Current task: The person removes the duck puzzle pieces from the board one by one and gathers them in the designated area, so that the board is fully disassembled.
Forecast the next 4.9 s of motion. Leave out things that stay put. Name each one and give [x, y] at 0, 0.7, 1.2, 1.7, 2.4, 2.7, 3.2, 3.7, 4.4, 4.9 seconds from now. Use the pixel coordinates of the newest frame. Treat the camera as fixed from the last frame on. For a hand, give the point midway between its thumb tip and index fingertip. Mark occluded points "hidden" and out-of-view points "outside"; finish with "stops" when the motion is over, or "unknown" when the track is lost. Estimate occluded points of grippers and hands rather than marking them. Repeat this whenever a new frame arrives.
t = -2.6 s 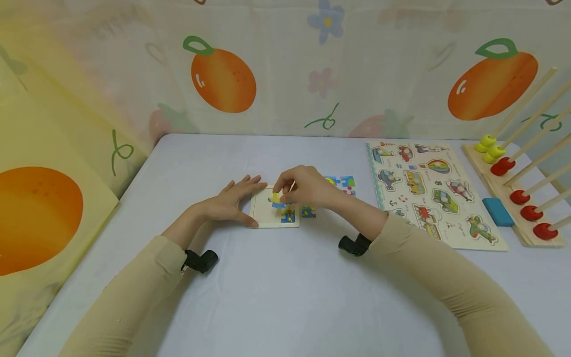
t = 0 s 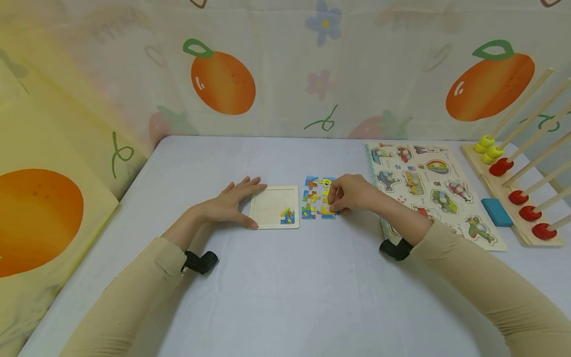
blue and green jigsaw corner piece: [287, 216] [287, 216] [287, 216] [287, 216] [287, 216] [287, 216] [286, 216] [286, 215] [295, 203] [319, 194]
right hand: [326, 207] [316, 200] [296, 205] [282, 213] [280, 216] [280, 218] [280, 218] [280, 218] [289, 201] [316, 195]

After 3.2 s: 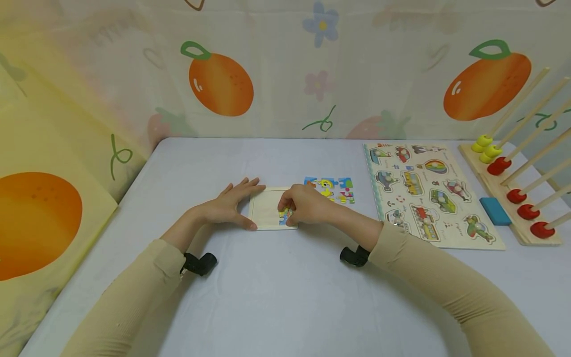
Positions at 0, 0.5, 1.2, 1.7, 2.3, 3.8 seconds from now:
blue and green jigsaw corner piece: [285, 217] [284, 216] [294, 203] [317, 195] [345, 205] [349, 211]
right hand: [279, 219] [279, 219] [288, 202] [315, 196] [339, 201] [342, 208]

